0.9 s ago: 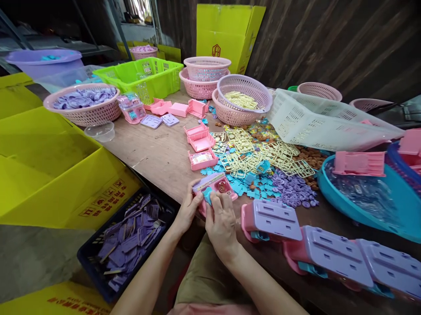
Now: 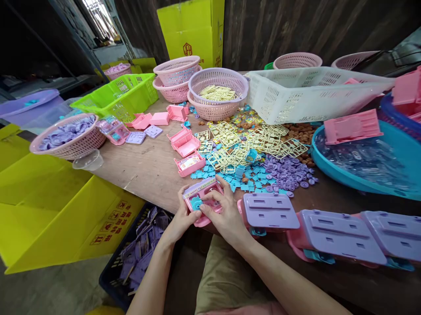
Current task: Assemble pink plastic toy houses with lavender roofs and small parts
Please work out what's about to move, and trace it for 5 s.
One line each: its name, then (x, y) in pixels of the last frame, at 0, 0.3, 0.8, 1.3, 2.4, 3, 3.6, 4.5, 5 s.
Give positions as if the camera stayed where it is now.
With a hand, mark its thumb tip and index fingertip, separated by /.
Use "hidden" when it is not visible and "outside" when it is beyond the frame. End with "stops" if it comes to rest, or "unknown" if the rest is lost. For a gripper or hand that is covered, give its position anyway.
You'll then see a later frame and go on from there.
pink toy house with lavender roof: (203, 199) (204, 198) (205, 201) (203, 200) (201, 199) (202, 206) (199, 207) (188, 194) (190, 196)
left hand: (201, 208)/(191, 186) (200, 209)/(190, 185) (200, 210)/(189, 183) (198, 215)/(191, 183) (189, 198)/(192, 186) (200, 228)/(193, 202) (213, 235)/(197, 206) (183, 206)/(176, 185) (189, 204)/(177, 186)
right hand: (201, 204)/(202, 203) (202, 203)/(202, 204) (205, 206)/(202, 201) (204, 208)/(200, 201) (205, 206)/(203, 208) (208, 230)/(214, 224) (216, 231)/(218, 223) (192, 197)/(190, 184) (192, 198)/(193, 189)

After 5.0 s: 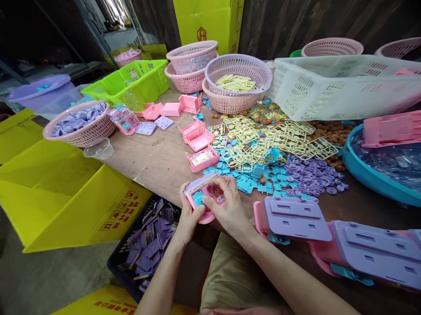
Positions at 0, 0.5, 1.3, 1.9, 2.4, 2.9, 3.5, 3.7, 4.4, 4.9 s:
pink toy house with lavender roof: (205, 194) (213, 202) (209, 204) (232, 202) (213, 185) (218, 188) stops
pink toy house with lavender roof: (293, 220) (293, 220) (293, 220) (293, 220) (263, 207) stops
left hand: (205, 204)/(190, 182) (216, 221)/(194, 188) (209, 224)/(195, 188) (234, 213)/(236, 187) (242, 210)/(257, 187) (388, 282)/outside (395, 290)/outside outside outside/(416, 239) outside
right hand: (207, 197)/(208, 187) (215, 210)/(218, 197) (219, 220)/(217, 200) (401, 240)/(399, 217) (363, 232)/(361, 215) outside/(418, 218) outside outside outside outside

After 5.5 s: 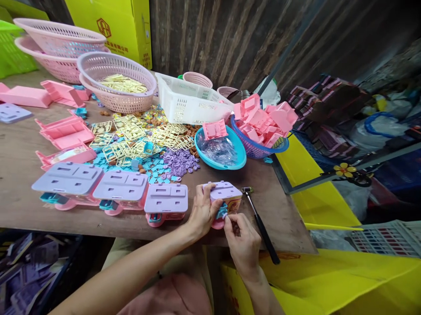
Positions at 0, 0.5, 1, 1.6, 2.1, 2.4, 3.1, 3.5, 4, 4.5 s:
pink toy house with lavender roof: (121, 191) (121, 191) (121, 191) (121, 191) (121, 191) (121, 191) (121, 191) (121, 191) (121, 191) (132, 187)
pink toy house with lavender roof: (166, 202) (166, 202) (164, 199) (163, 215) (157, 216) (157, 213) (156, 208) (157, 208) (169, 203) (176, 209)
left hand: (220, 197)/(216, 186) (222, 200)/(218, 188) (175, 210)/(187, 189) (170, 232)/(171, 200) (164, 232)/(163, 202) (164, 224)/(161, 197) (165, 206)/(163, 187) (168, 204)/(164, 186) (184, 205)/(177, 186) (124, 198)/(133, 174)
right hand: (228, 217)/(226, 223) (227, 219)/(225, 227) (200, 186)/(193, 182) (195, 179)/(191, 183) (193, 187)/(190, 187) (193, 185)/(192, 189) (180, 220)/(180, 229) (179, 222)/(178, 230) (188, 221)/(187, 229) (190, 174)/(184, 175)

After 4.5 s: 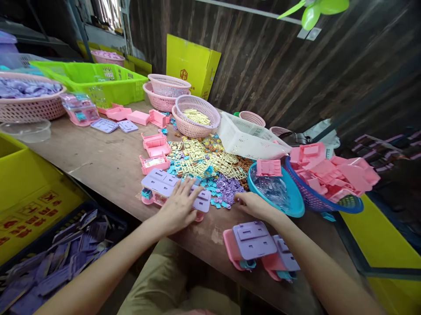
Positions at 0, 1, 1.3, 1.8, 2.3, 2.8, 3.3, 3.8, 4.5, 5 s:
pink toy house with lavender roof: (160, 186) (160, 186) (160, 186) (160, 186) (160, 186) (161, 190) (166, 201) (167, 201) (173, 204) (173, 201)
pink toy house with lavender roof: (197, 202) (202, 210) (202, 210) (205, 209) (213, 219) stops
left hand: (192, 210)/(203, 192) (202, 207)/(199, 194) (204, 207)/(199, 194) (208, 207)/(201, 194) (207, 235)/(212, 205) (154, 195)/(166, 181) (165, 208)/(170, 189) (164, 206)/(166, 187) (175, 198)/(172, 189) (176, 197)/(171, 186)
right hand: (243, 206)/(235, 204) (205, 231)/(206, 241) (208, 229)/(209, 239) (209, 229)/(207, 239) (238, 204)/(233, 204) (235, 208)/(230, 209) (239, 211)/(236, 211) (237, 206)/(238, 209) (180, 219)/(177, 228) (178, 220)/(174, 233)

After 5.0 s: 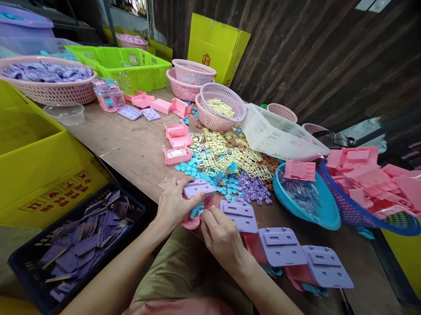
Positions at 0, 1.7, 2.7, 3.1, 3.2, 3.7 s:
pink toy house with lavender roof: (199, 196) (302, 201) (397, 260) (410, 258) stops
pink toy house with lavender roof: (239, 218) (239, 218) (239, 218) (239, 218) (239, 218) (286, 245)
pink toy house with lavender roof: (279, 249) (279, 249) (279, 249) (279, 249) (279, 249) outside
pink toy house with lavender roof: (324, 270) outside (405, 298) outside stops
left hand: (202, 192)/(196, 180) (310, 218)/(335, 183) (381, 245)/outside (303, 230)/(333, 215) (246, 226)/(278, 203) (267, 236)/(314, 219)
right hand: (205, 217)/(200, 228) outside (395, 289)/outside (370, 272)/(393, 257) (305, 277)/(303, 237) outside

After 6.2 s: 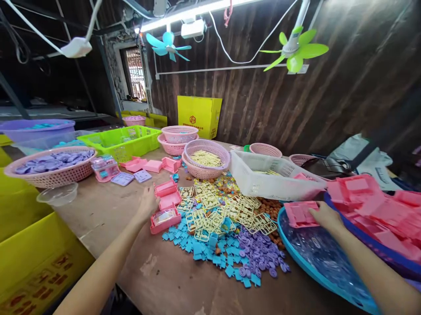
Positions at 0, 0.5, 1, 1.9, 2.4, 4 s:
pink plastic house body piece: (302, 214) (342, 222) (300, 306) outside outside outside
pink plastic wall panel: (169, 200) (170, 191) (132, 297) (138, 273) (160, 299) outside
pink plastic wall panel: (166, 188) (166, 176) (138, 251) (126, 251) stops
left hand: (157, 196)/(156, 186) (163, 185)/(165, 186) (133, 268)/(137, 268) (104, 290)/(121, 276) outside outside/(234, 300)
right hand: (310, 199)/(309, 203) (351, 217)/(353, 221) (309, 306)/(310, 289) outside outside outside/(261, 290)

